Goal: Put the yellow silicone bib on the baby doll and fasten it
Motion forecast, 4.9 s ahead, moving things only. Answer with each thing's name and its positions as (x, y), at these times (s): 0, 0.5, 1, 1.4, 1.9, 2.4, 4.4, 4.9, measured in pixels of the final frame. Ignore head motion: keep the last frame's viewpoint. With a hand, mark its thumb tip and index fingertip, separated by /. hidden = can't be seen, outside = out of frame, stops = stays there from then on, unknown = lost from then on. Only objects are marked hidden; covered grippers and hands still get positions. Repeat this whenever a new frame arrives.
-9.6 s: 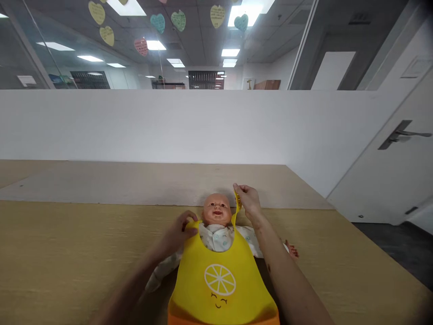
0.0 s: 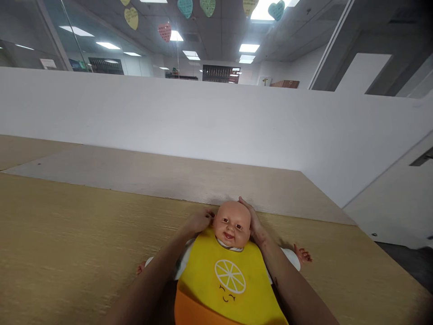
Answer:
baby doll in white patterned onesie: (229, 271) (226, 272) (225, 281) (225, 281) (225, 281) (225, 281) (226, 287) (229, 300)
yellow silicone bib with orange pocket: (227, 287) (227, 287) (227, 293) (227, 293) (236, 301) (234, 308) (230, 297) outside
left hand: (212, 222)/(218, 222) (208, 226)/(215, 222) (208, 208)/(208, 208) (186, 272)/(184, 262) (193, 305)/(193, 284) outside/(192, 304) (205, 302)/(192, 290) outside/(194, 307)
right hand: (240, 199)/(234, 207) (235, 200)/(233, 206) (239, 200)/(237, 207) (275, 256)/(269, 251) (292, 304)/(288, 279) outside/(282, 320) (260, 293)/(265, 286) outside

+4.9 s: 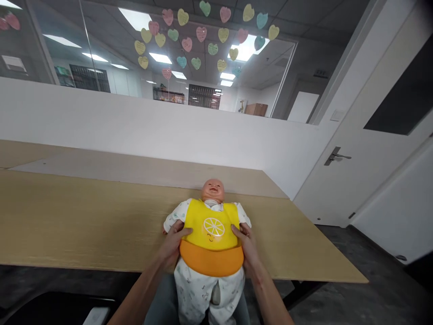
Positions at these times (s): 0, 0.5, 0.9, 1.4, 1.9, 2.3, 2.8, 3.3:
baby doll in white patterned onesie: (212, 251) (213, 284) outside outside outside outside outside outside
yellow silicone bib with orange pocket: (212, 238) outside outside outside outside outside stops
left hand: (194, 231)/(193, 222) (174, 320)/(188, 284) outside/(196, 311) outside/(206, 321) outside (181, 321)/outside (209, 318)/outside outside
right hand: (231, 227)/(236, 229) (245, 305)/(240, 291) unknown

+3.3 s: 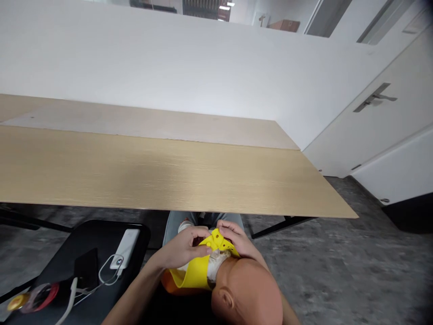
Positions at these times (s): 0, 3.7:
baby doll in white patterned onesie: (227, 273) (215, 166)
yellow silicone bib with orange pocket: (198, 266) (217, 169)
left hand: (215, 250)/(213, 253) (202, 138)/(197, 143)
right hand: (217, 230)/(223, 237) (236, 124)/(236, 131)

